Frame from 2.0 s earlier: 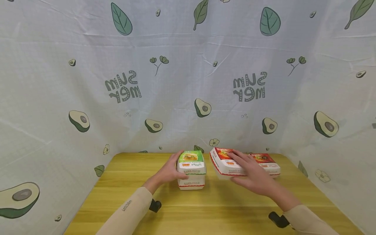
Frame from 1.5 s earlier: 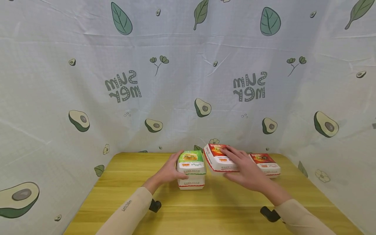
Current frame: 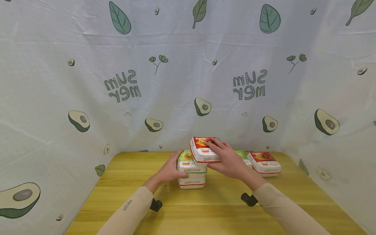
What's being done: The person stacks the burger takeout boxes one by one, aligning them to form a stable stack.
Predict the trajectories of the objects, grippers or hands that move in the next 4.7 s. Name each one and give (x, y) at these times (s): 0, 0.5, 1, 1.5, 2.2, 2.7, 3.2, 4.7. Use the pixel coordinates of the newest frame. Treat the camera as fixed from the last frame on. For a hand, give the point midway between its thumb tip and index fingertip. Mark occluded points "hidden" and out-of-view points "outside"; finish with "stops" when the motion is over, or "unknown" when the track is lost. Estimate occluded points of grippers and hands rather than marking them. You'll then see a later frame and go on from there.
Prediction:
red-topped burger box: (206, 151) (202, 149) (199, 149) (196, 149) (195, 149) (193, 150) stops
right hand: (213, 156) (209, 154) (206, 153) (204, 152) (202, 153) stops

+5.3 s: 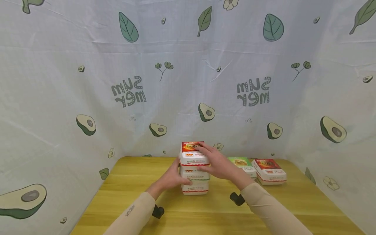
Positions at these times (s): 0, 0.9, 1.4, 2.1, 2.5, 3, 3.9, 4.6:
left hand: (198, 169) (198, 169) (198, 169) (193, 160) (192, 156) (195, 156) (195, 156) (193, 153)

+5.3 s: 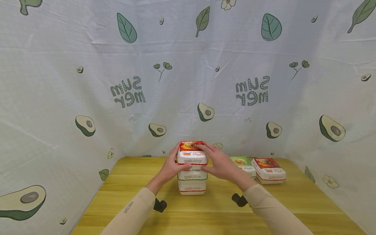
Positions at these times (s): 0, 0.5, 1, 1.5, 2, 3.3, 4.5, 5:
right hand: (206, 158) (216, 158) (224, 160) (230, 163) (236, 164) (241, 170) (243, 173) (244, 173)

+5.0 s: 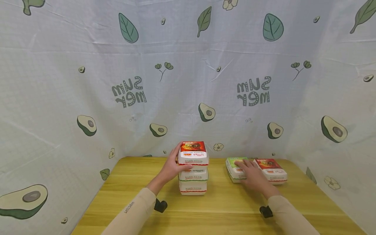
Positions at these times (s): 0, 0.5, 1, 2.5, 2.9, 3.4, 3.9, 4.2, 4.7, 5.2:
green-topped burger box: (241, 169) (241, 169) (241, 169) (239, 166) (237, 164) (234, 159) (234, 156) (232, 155) (230, 152) (228, 149)
right hand: (245, 173) (246, 173) (245, 172) (244, 169) (244, 168) (241, 164) (241, 160) (240, 159) (238, 156) (236, 153)

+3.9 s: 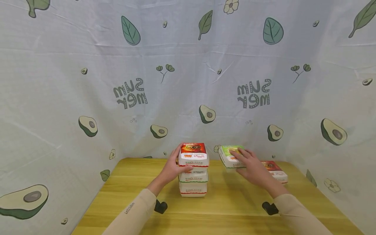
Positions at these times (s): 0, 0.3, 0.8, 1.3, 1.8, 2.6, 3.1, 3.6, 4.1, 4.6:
green-topped burger box: (234, 158) (233, 156) (230, 153) (228, 150) (225, 146) (218, 141) (212, 142) (206, 142) (203, 142) (201, 143)
right hand: (241, 162) (240, 160) (239, 158) (237, 154) (232, 150) (226, 145) (219, 145) (213, 146) (210, 146) (209, 146)

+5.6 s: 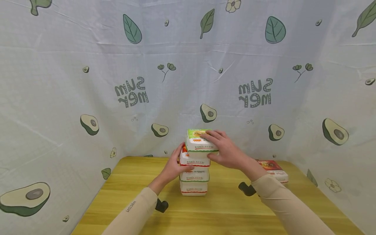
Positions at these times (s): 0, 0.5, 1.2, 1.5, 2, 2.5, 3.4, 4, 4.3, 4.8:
left hand: (196, 153) (196, 154) (197, 155) (197, 155) (197, 155) (198, 156) (198, 155) (196, 154) (190, 148) (192, 142)
right hand: (211, 146) (208, 145) (206, 146) (205, 146) stops

